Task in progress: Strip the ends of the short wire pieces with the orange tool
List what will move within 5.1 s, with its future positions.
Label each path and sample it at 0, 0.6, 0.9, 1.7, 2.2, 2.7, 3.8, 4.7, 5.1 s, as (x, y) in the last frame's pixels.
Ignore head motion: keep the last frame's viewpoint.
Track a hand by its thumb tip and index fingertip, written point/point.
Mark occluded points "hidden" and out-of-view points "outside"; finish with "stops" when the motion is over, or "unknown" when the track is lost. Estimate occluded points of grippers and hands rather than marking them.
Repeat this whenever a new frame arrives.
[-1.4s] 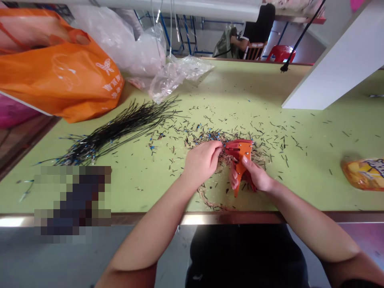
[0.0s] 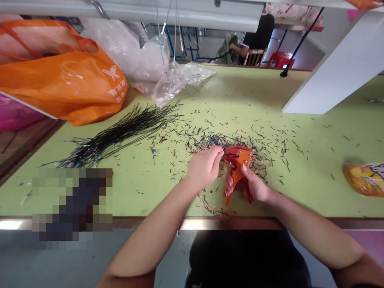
orange and red wire stripper: (241, 162) (241, 161) (242, 159) (242, 160) (243, 159) (299, 139) (252, 155) (248, 155) (249, 151)
right hand: (243, 164)/(231, 184) (239, 163)/(233, 183) (240, 162)/(233, 180) (238, 162)/(235, 182) (239, 160)/(237, 181) (290, 136)/(279, 149) (251, 157)/(234, 158) (250, 156)/(243, 178) (253, 147)/(239, 166)

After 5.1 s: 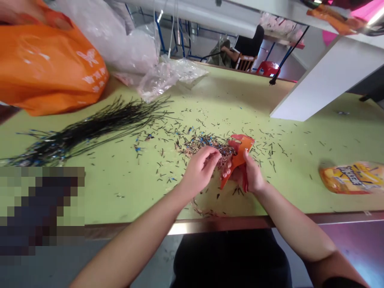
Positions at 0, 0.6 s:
orange and red wire stripper: (240, 152) (211, 150)
left hand: (220, 156)/(220, 160) (207, 143)/(203, 149)
right hand: (245, 148)/(230, 167) (243, 160)/(235, 144)

